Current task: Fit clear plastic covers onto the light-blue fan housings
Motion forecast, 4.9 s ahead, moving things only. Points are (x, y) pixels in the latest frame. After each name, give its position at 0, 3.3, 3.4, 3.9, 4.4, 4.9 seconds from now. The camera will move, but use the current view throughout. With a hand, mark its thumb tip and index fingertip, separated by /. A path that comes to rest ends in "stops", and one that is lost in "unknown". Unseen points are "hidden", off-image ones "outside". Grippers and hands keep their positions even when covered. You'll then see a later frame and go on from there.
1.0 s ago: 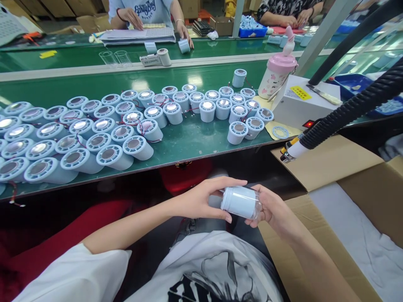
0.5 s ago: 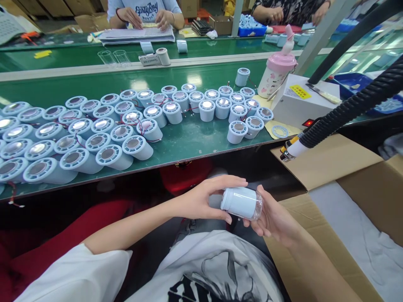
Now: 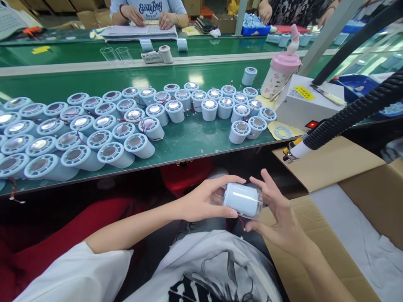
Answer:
light-blue fan housing with wires: (241, 200) (213, 167) (218, 179) (219, 202) (226, 198) (229, 196)
left hand: (239, 217)/(246, 183) (216, 152)/(219, 161) (218, 164)/(222, 172) (234, 186)/(231, 201) (235, 205)/(237, 195) (235, 216)/(241, 186)
right hand: (251, 222)/(260, 189) (231, 235)/(227, 229) unknown

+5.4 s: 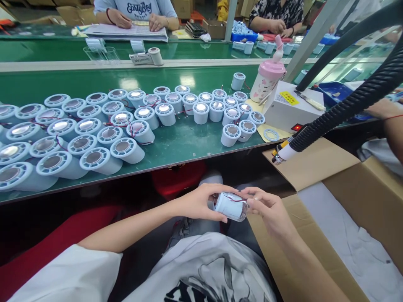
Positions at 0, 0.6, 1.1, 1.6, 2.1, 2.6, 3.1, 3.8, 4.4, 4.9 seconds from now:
light-blue fan housing with wires: (229, 206) (232, 208) (234, 209) (234, 209) (236, 209) (235, 203) (266, 173) (257, 175) (257, 184) (255, 195)
clear plastic cover: (237, 209) (240, 210) (242, 211) (242, 210) (243, 211) (241, 205) (273, 179) (264, 180) (266, 189) (260, 197)
left hand: (230, 224)/(240, 195) (230, 230)/(242, 191) (229, 233)/(244, 193) (227, 232)/(242, 192) (226, 233)/(245, 193) (232, 220)/(240, 185) (267, 178)/(272, 156) (257, 182)/(260, 165) (255, 195)/(254, 190) (245, 208)/(259, 178)
right hand: (246, 201)/(251, 212) (244, 224)/(244, 203) (247, 219)/(245, 199) (251, 200)/(244, 201) (248, 192)/(237, 215) (247, 212)/(250, 193) (260, 187)/(275, 176) (255, 191)/(266, 174) (256, 203)/(268, 181) (260, 209)/(257, 184)

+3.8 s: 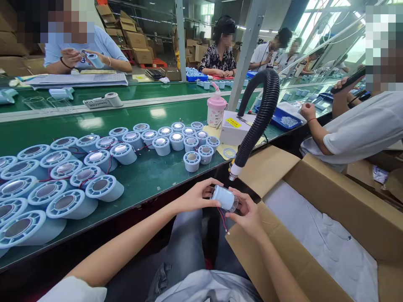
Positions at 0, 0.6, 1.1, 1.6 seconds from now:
light-blue fan housing with wires: (224, 198) (221, 208) (221, 222) (219, 227)
clear plastic cover: (230, 201) (229, 211) (226, 222) (224, 228)
left hand: (222, 207)/(224, 187) (218, 222)/(218, 216) (213, 239)/(222, 202) (211, 246)/(221, 208)
right hand: (226, 215)/(233, 195) (226, 229)/(232, 203) (226, 235)/(223, 208) (226, 234)/(221, 212)

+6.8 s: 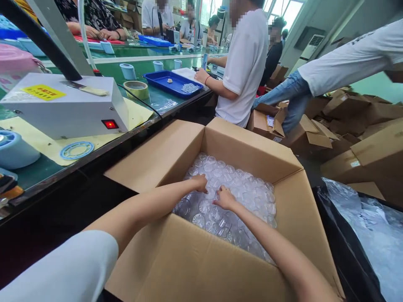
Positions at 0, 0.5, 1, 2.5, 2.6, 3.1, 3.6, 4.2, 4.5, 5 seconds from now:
thin translucent plastic film: (225, 200) (231, 204) (234, 201) (234, 201) (231, 204) (235, 202) (238, 208) (225, 204) (226, 211) (232, 206)
left hand: (209, 190)/(208, 185) (221, 185)/(219, 182) (229, 181)/(229, 179) (222, 187)/(220, 185) (221, 190)/(219, 187) (221, 187)/(223, 189) (223, 193)/(217, 195) (213, 192)/(209, 194) (220, 199)/(216, 200) (220, 195)/(217, 197)
right hand: (211, 196)/(213, 192) (241, 181)/(240, 184) (242, 187)/(242, 185) (251, 185)/(252, 185) (252, 187)/(251, 187) (256, 187)/(256, 188) (248, 201)/(249, 200) (222, 188)/(225, 187) (221, 193)/(223, 195) (240, 204)/(241, 217)

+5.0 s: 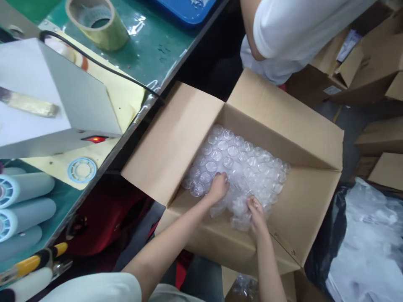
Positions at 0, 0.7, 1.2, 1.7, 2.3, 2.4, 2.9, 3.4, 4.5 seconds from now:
thin translucent plastic film: (239, 193) (238, 182) (250, 197) (243, 190) (247, 190) (249, 192) (244, 189) (239, 184) (239, 187)
left hand: (231, 182)/(227, 180) (227, 162)/(223, 160) (225, 169)/(221, 166) (231, 170)/(228, 169) (223, 180)/(221, 174) (227, 178)/(230, 171) (234, 174)/(234, 167) (231, 171)/(228, 167) (227, 192)/(223, 188)
right hand: (248, 196)/(245, 202) (242, 171)/(242, 171) (263, 197)/(255, 195) (260, 186)/(260, 190) (272, 193)/(272, 194) (274, 195)/(273, 192) (254, 180)/(254, 182) (245, 181)/(246, 182) (247, 185)/(249, 185)

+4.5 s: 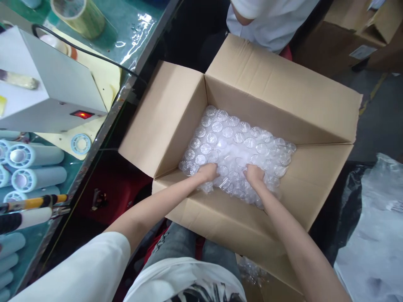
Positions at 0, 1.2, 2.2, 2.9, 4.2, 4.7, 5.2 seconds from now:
thin translucent plastic film: (233, 170) (249, 180) (235, 173) (235, 180) (241, 199) (245, 186) (242, 188)
left hand: (218, 174)/(216, 170) (228, 159)/(228, 160) (223, 184)/(223, 179) (228, 174)/(225, 172) (237, 185)/(235, 181) unknown
right hand: (242, 169)/(245, 168) (279, 193)/(287, 201) (241, 181)/(243, 180) (244, 190)/(246, 188) (249, 207)/(248, 205) (262, 208)/(256, 190) (262, 197)/(263, 186)

